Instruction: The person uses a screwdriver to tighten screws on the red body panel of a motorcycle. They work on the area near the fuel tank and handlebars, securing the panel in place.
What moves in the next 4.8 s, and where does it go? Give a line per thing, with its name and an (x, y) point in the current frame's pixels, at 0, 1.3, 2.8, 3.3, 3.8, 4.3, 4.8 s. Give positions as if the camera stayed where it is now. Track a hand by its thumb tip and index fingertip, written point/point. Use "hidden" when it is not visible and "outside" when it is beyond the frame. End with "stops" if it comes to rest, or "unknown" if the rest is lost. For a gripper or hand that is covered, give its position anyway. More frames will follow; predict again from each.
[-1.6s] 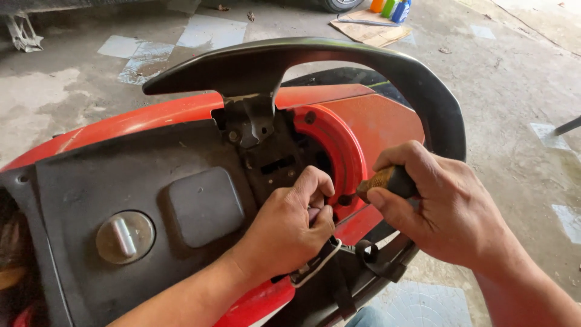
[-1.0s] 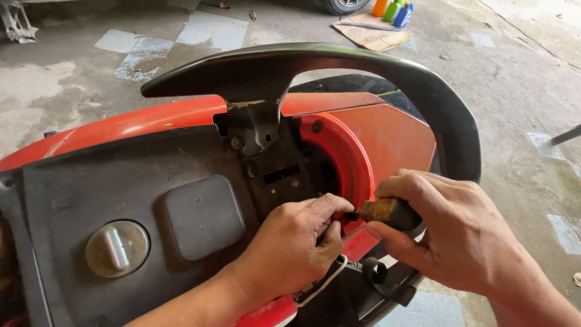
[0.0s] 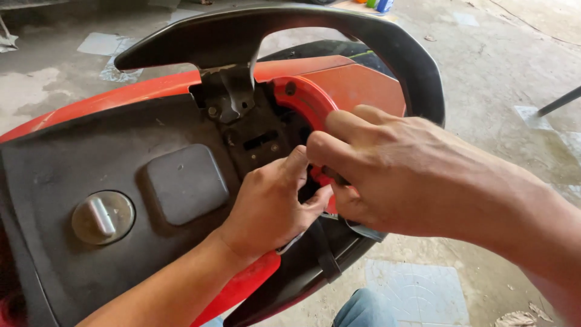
screwdriver with black and amber handle: (334, 175) hidden (336, 164) (341, 156) (345, 158) (348, 159) (352, 160)
left hand: (326, 192)/(311, 167) (307, 185)/(303, 193) (313, 171)/(322, 166) (308, 173)/(324, 165) (307, 171)/(309, 165) (314, 161)/(302, 180) (316, 165)/(298, 177)
right hand: (349, 182)/(333, 168) (299, 165)/(338, 163) (318, 183)/(346, 157) (335, 162)/(350, 157) (324, 161)/(350, 155) (342, 170)/(346, 154) (364, 175)/(346, 160)

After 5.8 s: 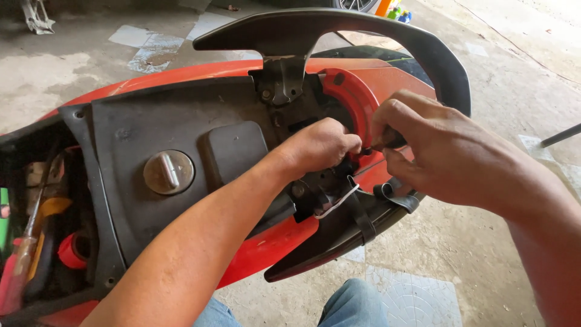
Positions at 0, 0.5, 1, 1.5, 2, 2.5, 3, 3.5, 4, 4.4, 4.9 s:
screwdriver with black and amber handle: (389, 139) (390, 125) (383, 138) (388, 130) (383, 141) (393, 140) (394, 135) (429, 106) (422, 115) (416, 122) (409, 132)
left hand: (357, 148)/(338, 153) (359, 140)/(339, 151) (352, 149)/(336, 149) (355, 146)/(336, 152) (354, 146)/(338, 151) (353, 147)/(338, 150) (354, 148)/(343, 157) (349, 152)/(340, 158) (354, 150)/(342, 157) (347, 156)/(345, 156) (352, 147)/(341, 157)
right hand: (393, 153)/(381, 145) (368, 131)/(390, 127) (396, 154)/(381, 135) (375, 134)/(390, 132) (381, 152)/(375, 138) (361, 149)/(394, 129) (385, 149)/(392, 134) (414, 113)/(406, 97) (374, 150)/(383, 162) (371, 151)/(363, 152) (384, 132)/(403, 121)

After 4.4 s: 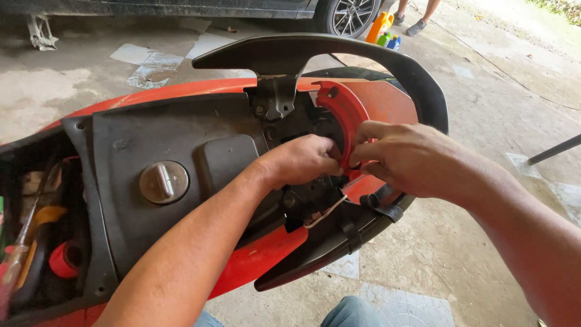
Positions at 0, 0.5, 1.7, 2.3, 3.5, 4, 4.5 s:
screwdriver with black and amber handle: (403, 140) (396, 148) (380, 165) (384, 163) (365, 160) (381, 159) (378, 153)
left hand: (340, 171)/(339, 171) (344, 163)/(335, 171) (343, 163)/(330, 170) (344, 162)/(328, 169) (345, 164)/(331, 170) (344, 162)/(328, 168) (344, 159)/(326, 170)
right hand: (363, 167)/(355, 168) (373, 148)/(391, 138) (366, 158)/(376, 162) (373, 168)/(378, 160) (370, 154)/(395, 162) (376, 168)/(385, 153) (369, 147)/(386, 149)

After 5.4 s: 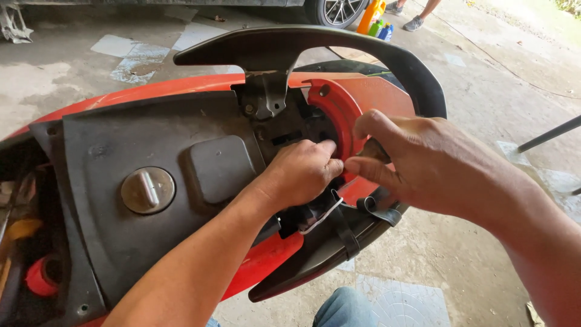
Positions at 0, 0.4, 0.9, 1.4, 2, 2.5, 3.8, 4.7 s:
screwdriver with black and amber handle: (373, 151) (365, 154) (368, 157) (372, 150) (378, 151) (382, 146) (367, 162) (401, 155)
red tail cover panel: (365, 105) (366, 105) (365, 104) (365, 104) (366, 106) (364, 105) (359, 108) (366, 120)
left hand: (340, 160)/(322, 170) (339, 160)/(320, 170) (338, 160)/(321, 170) (339, 157)/(321, 171) (355, 152)/(325, 171) (348, 151)/(327, 169) (331, 161)/(315, 172) (337, 166)/(320, 172)
right hand: (350, 170)/(366, 147) (363, 151)/(380, 141) (380, 174)/(365, 155) (364, 155)/(377, 150) (359, 160)/(374, 151) (358, 151)/(372, 144) (360, 163)/(366, 165) (378, 163)/(391, 147)

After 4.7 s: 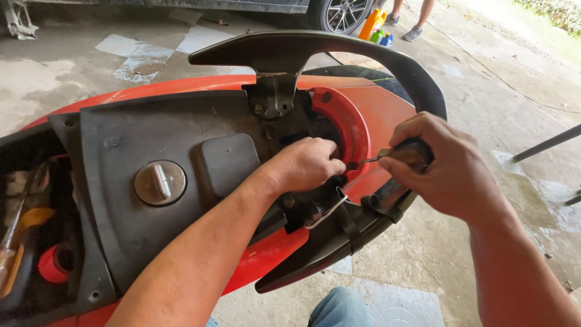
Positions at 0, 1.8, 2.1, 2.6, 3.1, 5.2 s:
screwdriver with black and amber handle: (404, 154) (442, 204) (395, 159) (387, 165) (375, 158) hidden
left hand: (342, 165)/(324, 171) (348, 158)/(329, 171) (349, 155)/(330, 170) (339, 164)/(321, 176) (339, 166)/(329, 179) (347, 165)/(333, 168)
right hand: (382, 163)/(395, 147) (414, 214)/(434, 203) (378, 156)/(390, 152) (373, 163)/(382, 159) (367, 167)/(379, 153) unknown

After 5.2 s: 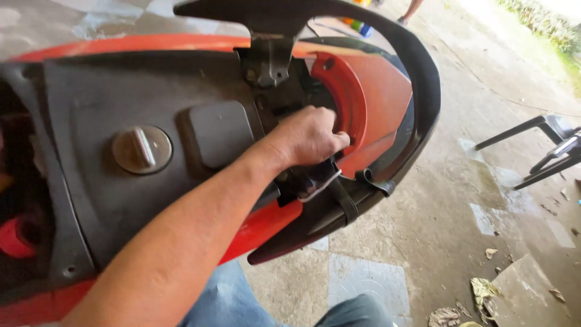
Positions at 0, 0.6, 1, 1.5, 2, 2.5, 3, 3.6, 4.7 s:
screwdriver with black and amber handle: hidden (436, 143) (434, 130) (435, 120) (427, 117) (434, 120) (432, 117) (428, 123) (321, 245)
red tail cover panel: (367, 104) (364, 102) (362, 104) (362, 98) (358, 93) (357, 99) (358, 96) (358, 90) (368, 107)
left hand: (342, 135)/(326, 139) (341, 130)/(324, 137) (338, 135)/(323, 142) (340, 130)/(323, 137) (336, 126)/(321, 134) (337, 131)/(324, 137) (336, 125)/(325, 137) (332, 129)/(311, 138) (340, 132)/(324, 141)

